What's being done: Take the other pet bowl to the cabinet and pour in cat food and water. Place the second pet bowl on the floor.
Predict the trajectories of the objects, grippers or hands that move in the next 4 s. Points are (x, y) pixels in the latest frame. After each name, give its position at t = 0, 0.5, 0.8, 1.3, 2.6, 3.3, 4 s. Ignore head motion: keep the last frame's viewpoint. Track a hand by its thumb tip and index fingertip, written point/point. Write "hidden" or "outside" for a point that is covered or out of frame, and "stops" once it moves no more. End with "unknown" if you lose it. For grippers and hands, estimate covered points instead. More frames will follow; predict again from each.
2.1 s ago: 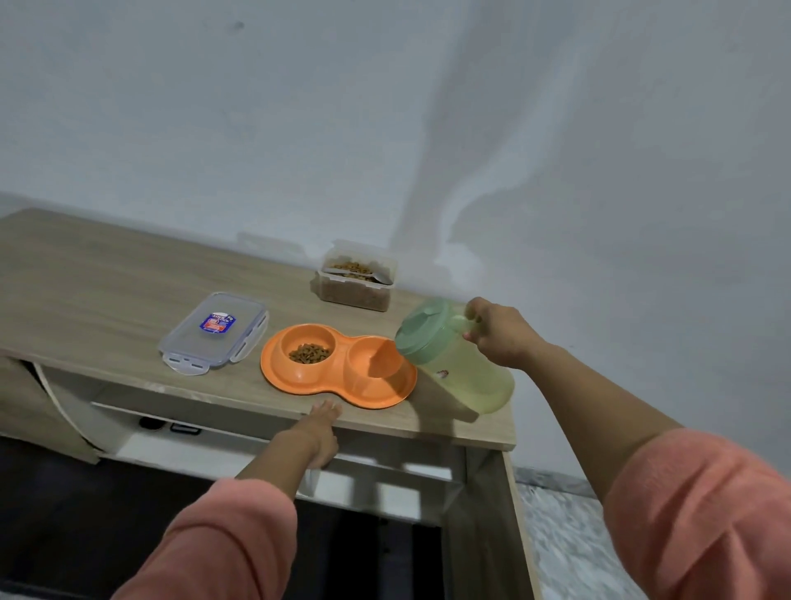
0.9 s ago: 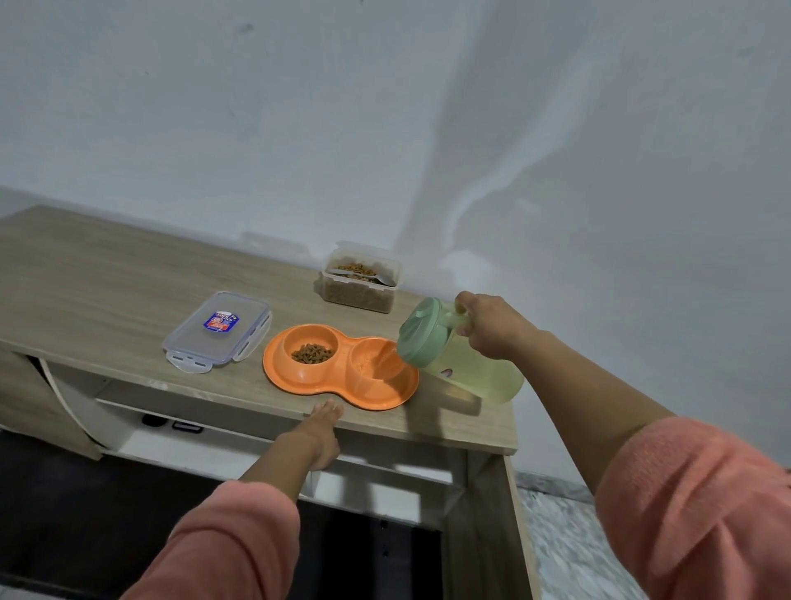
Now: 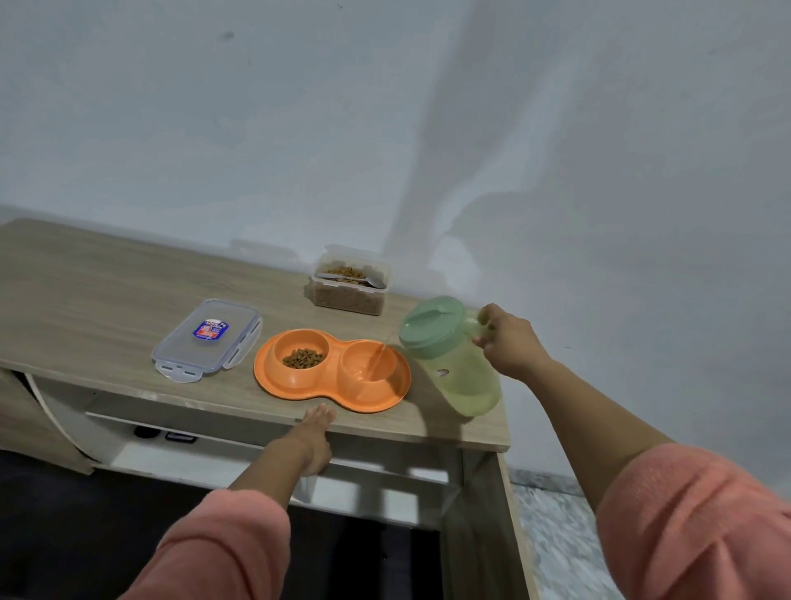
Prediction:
orange double pet bowl: (332, 370) (332, 370) (332, 370) (333, 368) (346, 420) outside outside
left hand: (319, 442)/(327, 401) (328, 442)/(329, 402) (333, 434)/(324, 408) (283, 373)/(265, 383) (304, 377)/(283, 378) outside/(502, 585) (686, 582)/(632, 548)
right hand: (481, 335)/(480, 323) (497, 365)/(506, 357) (493, 390)/(525, 384) (406, 391)/(416, 407) (387, 448)/(407, 482) outside outside

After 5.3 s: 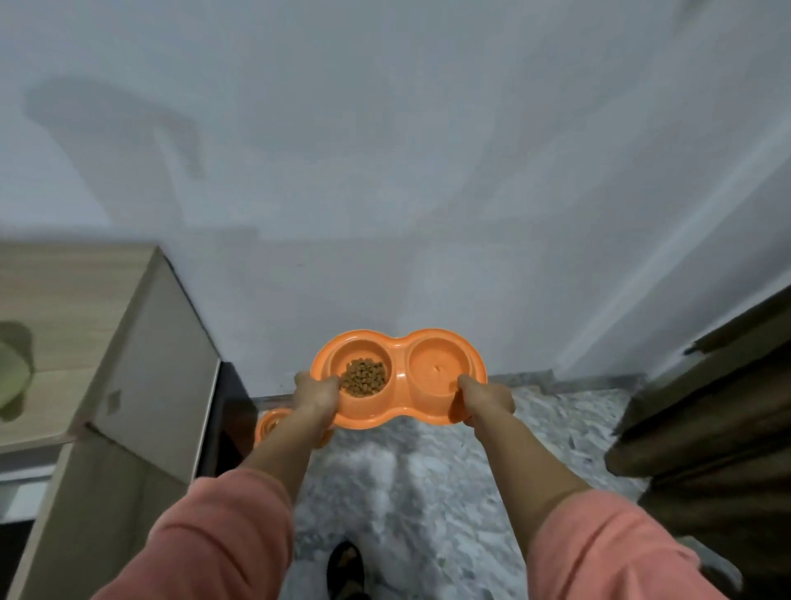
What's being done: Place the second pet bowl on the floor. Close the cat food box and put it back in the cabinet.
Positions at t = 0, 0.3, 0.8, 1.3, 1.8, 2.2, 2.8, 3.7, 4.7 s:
orange double pet bowl: (399, 377) (402, 360) (394, 394) (384, 417) (374, 420) (371, 420) (373, 419) (373, 419) hidden
left hand: (335, 377)/(315, 378) (353, 355)/(334, 362) (363, 396)/(348, 397) (362, 423)/(343, 422) (352, 426)/(343, 431) (346, 427)/(339, 430) (349, 391)/(333, 395) (231, 337)/(227, 343) unknown
right hand: (457, 379)/(469, 394) (448, 358)/(463, 372) (425, 395)/(434, 403) (407, 416)/(415, 421) (397, 420)/(403, 425) (396, 422)/(398, 428) (400, 389)/(413, 392) (373, 325)/(382, 322) outside

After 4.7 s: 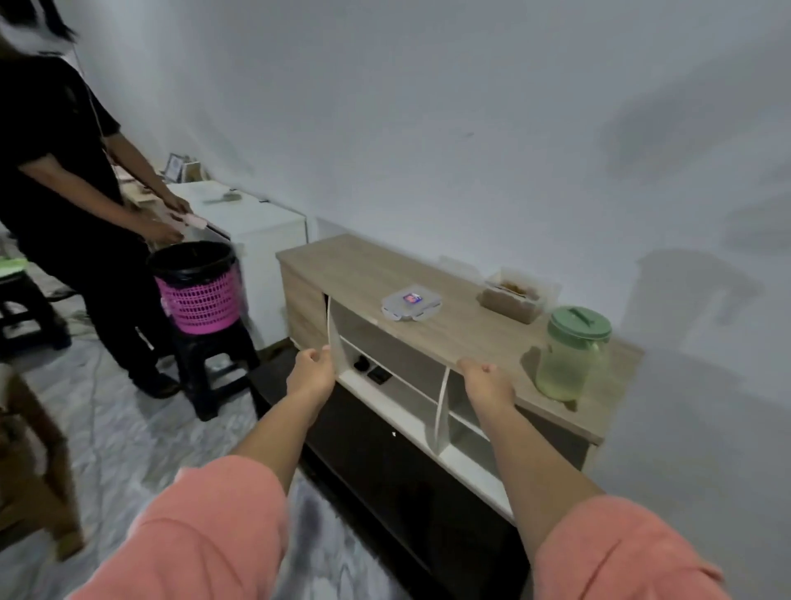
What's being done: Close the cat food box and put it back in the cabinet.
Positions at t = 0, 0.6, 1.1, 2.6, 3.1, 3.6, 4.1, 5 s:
clear lid with blue label: (412, 303) (412, 303) (410, 300) (511, 282) (517, 293) stops
left hand: (323, 344)/(317, 352) (358, 301)/(362, 309) (385, 299)/(379, 310) (483, 263)/(482, 267) (493, 270)/(490, 275) (491, 272)/(489, 278) (492, 277)/(500, 267) (512, 273)/(512, 276)
right hand: (465, 362)/(466, 376) (428, 304)/(432, 318) (424, 294)/(431, 300) (529, 288)/(533, 291) (534, 299)/(545, 310) (539, 298)/(547, 302) (516, 290)/(541, 288) (506, 300)/(537, 285)

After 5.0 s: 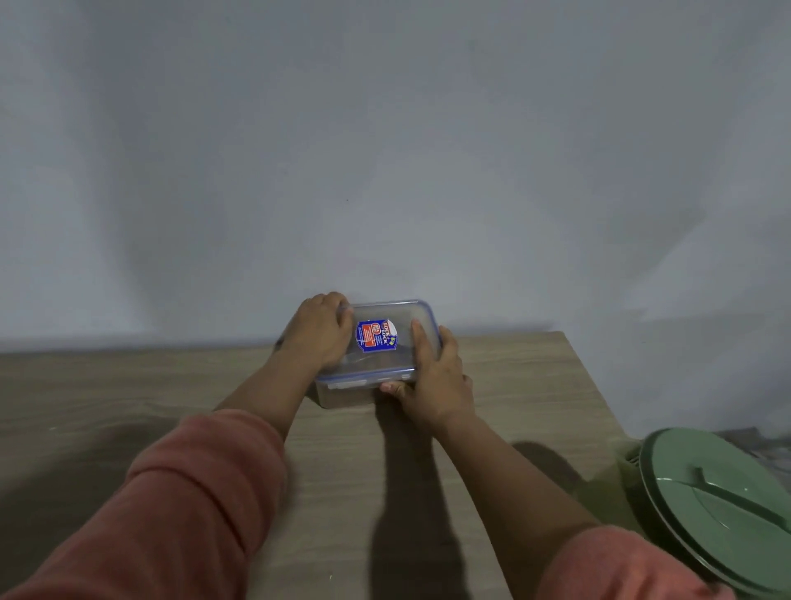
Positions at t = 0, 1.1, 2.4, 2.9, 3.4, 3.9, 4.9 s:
clear lid with blue label: (377, 339) (368, 396) hidden outside outside outside (489, 582)
clear cat food box: (374, 372) (370, 443) hidden outside outside outside (483, 599)
left hand: (347, 302)/(341, 300) (272, 390)/(284, 382) unknown
right hand: (383, 380)/(416, 315) (419, 409)/(424, 397) outside outside outside outside outside/(518, 577)

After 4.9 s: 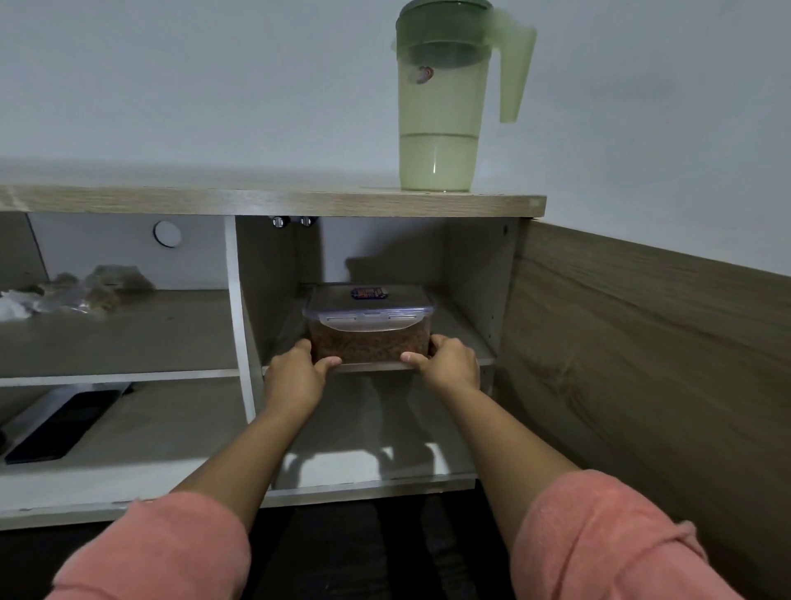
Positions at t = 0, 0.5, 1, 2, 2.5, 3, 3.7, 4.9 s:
wooden cabinet door: (655, 384) (655, 384) (655, 384) (620, 346) (580, 383) (445, 356) (375, 262) (355, 227)
left hand: (336, 353)/(313, 360) (329, 356)/(315, 358) (323, 392)/(299, 348) (266, 180)/(276, 175) (247, 180)/(281, 194) (207, 181)/(276, 187) (198, 193)/(277, 194) (207, 193)/(278, 189)
right hand: (402, 350)/(420, 348) (404, 352)/(422, 348) (432, 371)/(446, 342) (628, 186)/(636, 208) (612, 244)/(637, 249) (412, 236)/(438, 266) (226, 215)/(258, 256) (222, 208)/(215, 174)

